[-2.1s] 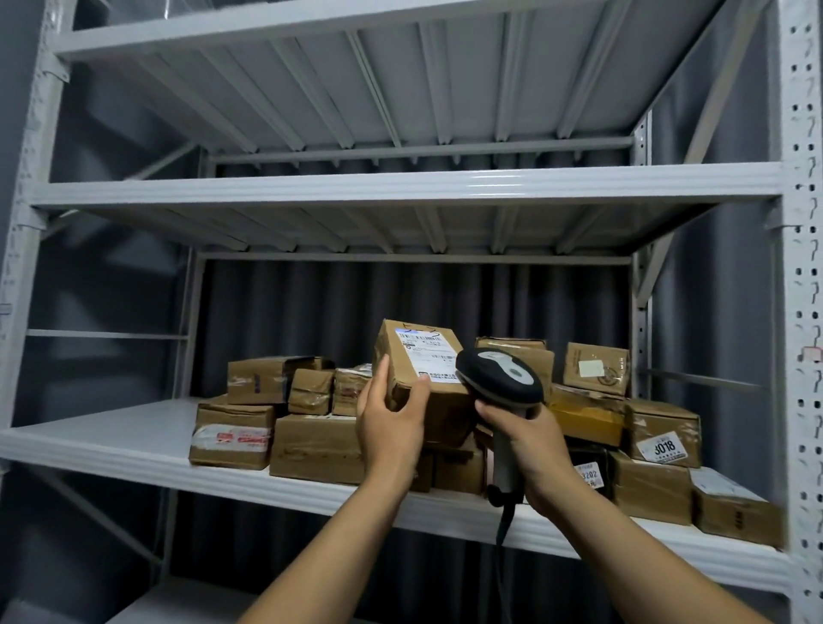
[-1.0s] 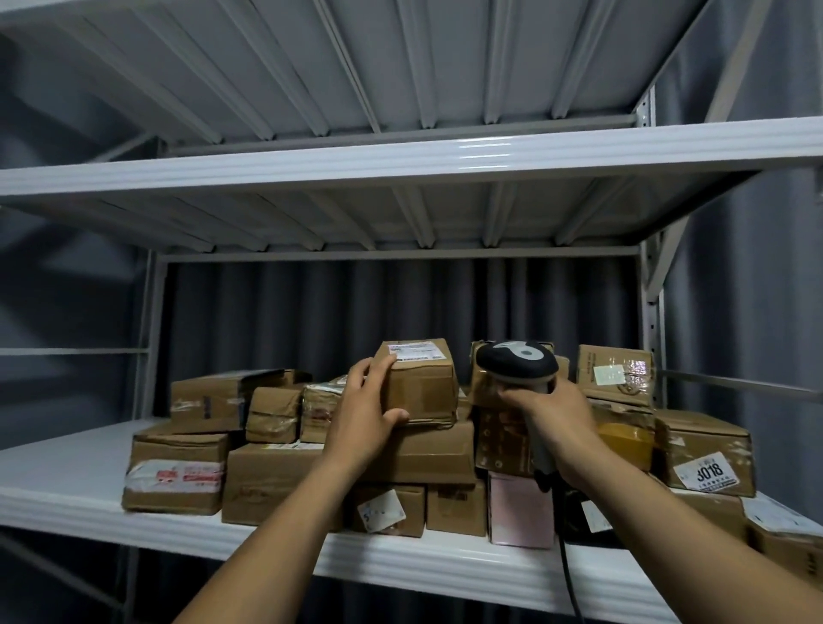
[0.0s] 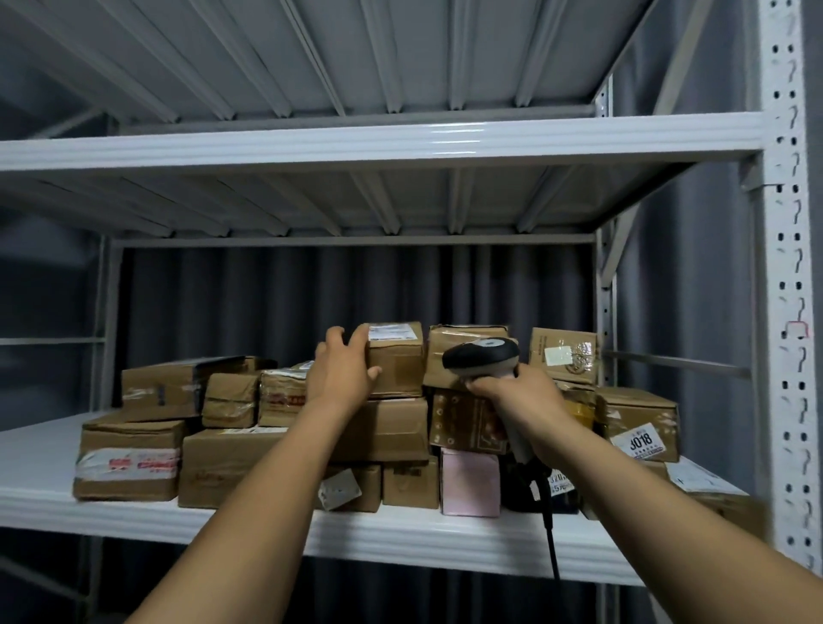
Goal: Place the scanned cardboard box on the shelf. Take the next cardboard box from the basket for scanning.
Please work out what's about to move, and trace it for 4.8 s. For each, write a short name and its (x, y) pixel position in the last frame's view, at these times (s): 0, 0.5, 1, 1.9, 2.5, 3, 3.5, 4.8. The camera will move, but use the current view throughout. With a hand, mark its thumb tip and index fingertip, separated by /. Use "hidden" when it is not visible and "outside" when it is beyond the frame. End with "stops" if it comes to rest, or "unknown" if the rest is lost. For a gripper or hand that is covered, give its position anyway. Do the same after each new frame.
handheld barcode scanner: (490, 378) (558, 486) outside outside outside outside outside outside
left hand: (376, 364)/(364, 321) (400, 483)/(385, 419) outside outside outside outside outside outside
right hand: (464, 379)/(473, 381) (538, 506)/(545, 518) outside outside outside outside outside outside

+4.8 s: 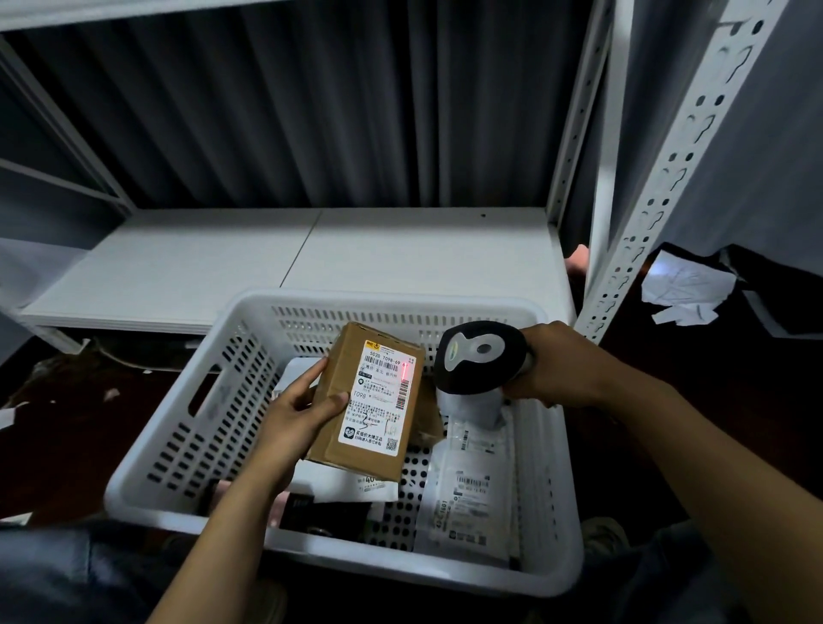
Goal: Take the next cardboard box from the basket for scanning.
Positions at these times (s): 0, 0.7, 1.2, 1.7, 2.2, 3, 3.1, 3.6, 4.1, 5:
handheld barcode scanner: (495, 362) (391, 224) outside outside outside outside outside outside (388, 246) (339, 410)
cardboard box with shipping label and tilted sticker: (368, 401) (256, 247) outside outside outside outside outside outside outside hidden
left hand: (345, 395)/(327, 354) (187, 228)/(223, 236) outside outside outside outside outside outside (276, 258)/(263, 198) (274, 494)/(280, 459)
right hand: (506, 390)/(505, 377) (348, 233)/(354, 225) outside outside outside outside outside outside (366, 267)/(369, 270) (329, 426)/(334, 432)

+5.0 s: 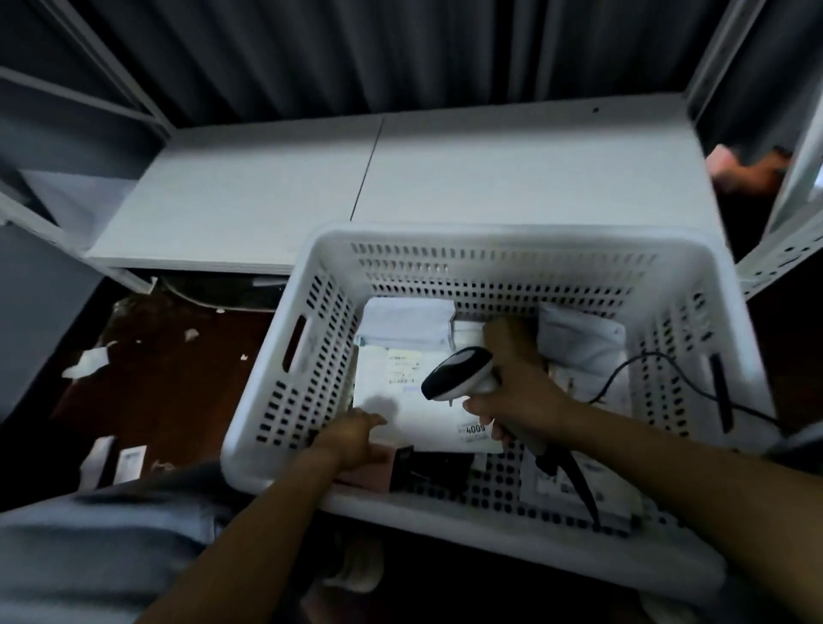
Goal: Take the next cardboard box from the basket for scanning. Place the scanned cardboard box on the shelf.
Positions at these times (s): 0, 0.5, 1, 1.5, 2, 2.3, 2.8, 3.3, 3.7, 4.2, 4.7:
handheld barcode scanner: (477, 383) (477, 379) (473, 381) (470, 379) (504, 312) (526, 299) (518, 302) (533, 288) (537, 280) (536, 276) (524, 237)
pink and black box: (369, 468) (369, 468) (364, 456) (372, 440) (405, 367) (437, 373) (437, 303) (385, 315) (384, 324) (402, 321) (334, 304)
left hand: (386, 454)/(384, 416) (386, 447)/(408, 406) (389, 433)/(411, 437) (382, 453)/(401, 399) (407, 394)/(384, 324) (433, 416)/(404, 308) (429, 358)/(392, 292) (396, 367)/(338, 294) (395, 372)/(337, 299) (413, 371)/(355, 300) (322, 307)/(314, 285)
right hand: (467, 402)/(476, 410) (466, 394)/(472, 394) (462, 398)/(469, 402) (459, 396)/(467, 398) (476, 317)/(484, 332) (491, 301)/(480, 306) (491, 312)/(490, 300) (505, 292)/(510, 311) (511, 285)/(521, 309) (508, 281)/(515, 304) (478, 246)/(488, 272)

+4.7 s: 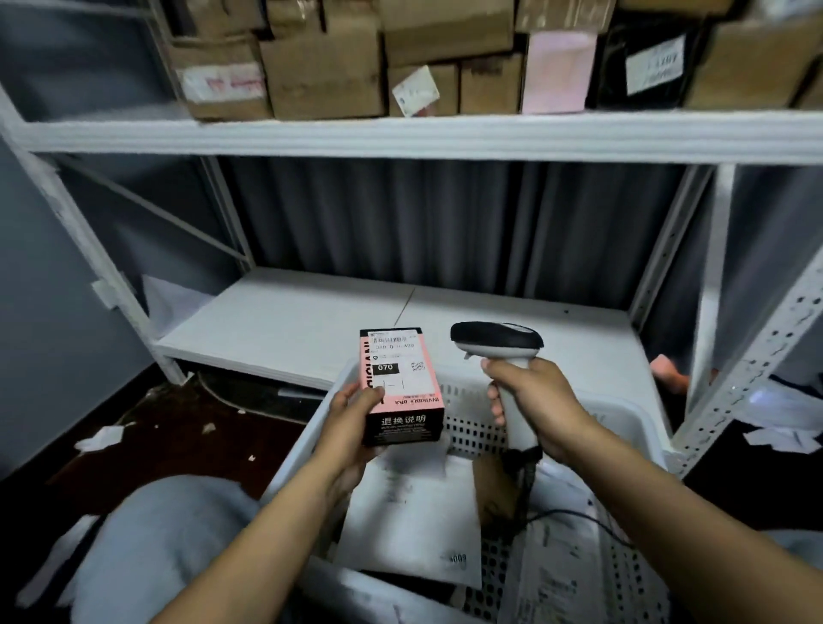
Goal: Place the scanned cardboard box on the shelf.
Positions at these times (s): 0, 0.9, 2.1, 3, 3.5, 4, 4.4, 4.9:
handheld barcode scanner: (507, 363) (262, 28) (238, 54) (249, 67) (391, 126) (569, 372) (594, 408) (568, 419)
pink and black box: (400, 383) (186, 107) (155, 89) (167, 88) (152, 87) stops
left hand: (381, 390)/(375, 378) (110, 71)/(121, 71) (165, 84)/(123, 50) (180, 101)/(145, 59) (270, 172)/(256, 138) (457, 376)/(451, 343) (500, 471)/(492, 441) (507, 497)/(477, 474)
right hand: (483, 364)/(487, 378) (235, 44)/(255, 61) (225, 67)/(237, 74) (239, 79)/(255, 84) (380, 146)/(390, 151) (560, 386)/(573, 383) (589, 419)/(599, 424) (566, 426)/(579, 431)

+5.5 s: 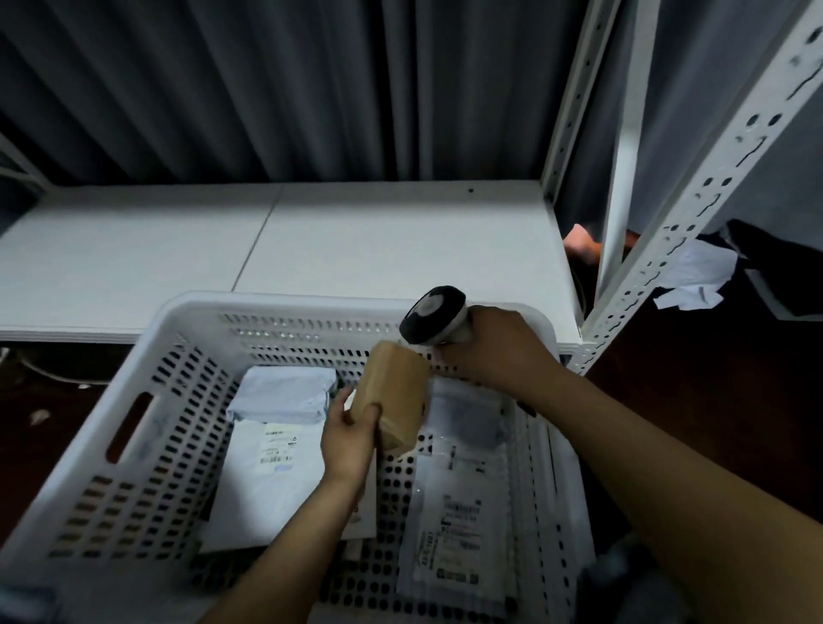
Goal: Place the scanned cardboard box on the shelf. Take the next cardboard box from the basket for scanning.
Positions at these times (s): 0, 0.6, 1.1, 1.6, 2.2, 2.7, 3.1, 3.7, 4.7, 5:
handheld barcode scanner: (445, 327) (487, 306) (462, 316) (468, 318) (459, 349) (459, 344) (397, 320) hidden hidden outside
small narrow cardboard box: (391, 396) (381, 324) (359, 348) (327, 370) (285, 387) (298, 386) (190, 356) hidden hidden outside
left hand: (375, 402)/(357, 381) (352, 370)/(323, 321) (410, 375)/(370, 339) (325, 403)/(301, 372) (255, 404)/(260, 383) (268, 403)/(273, 384) (153, 368)/(161, 355) outside unknown
right hand: (439, 342)/(451, 349) (450, 299)/(443, 312) (419, 325)/(405, 317) (445, 335)/(446, 355) (464, 384)/(474, 374) (462, 379)/(471, 364) (386, 358)/(396, 381) unknown

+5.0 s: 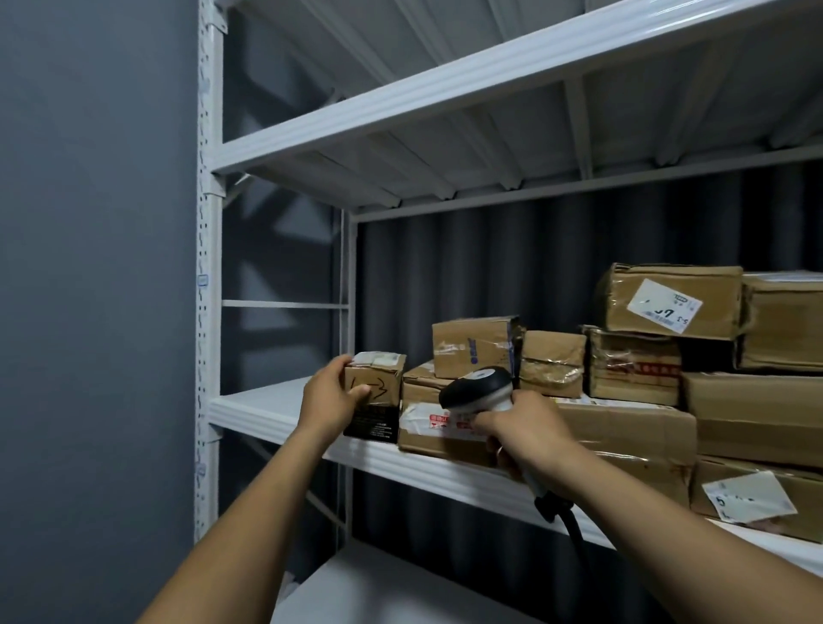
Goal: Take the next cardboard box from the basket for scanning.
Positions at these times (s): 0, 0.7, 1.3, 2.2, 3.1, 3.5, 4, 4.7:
handheld barcode scanner: (489, 404) (550, 428) outside outside outside outside hidden hidden
small narrow cardboard box: (374, 378) (399, 375) (424, 418) hidden hidden hidden hidden hidden
left hand: (366, 387)/(353, 357) (402, 412)/(401, 365) outside outside outside outside unknown
right hand: (473, 419)/(483, 428) (537, 452)/(546, 469) outside outside outside outside outside unknown

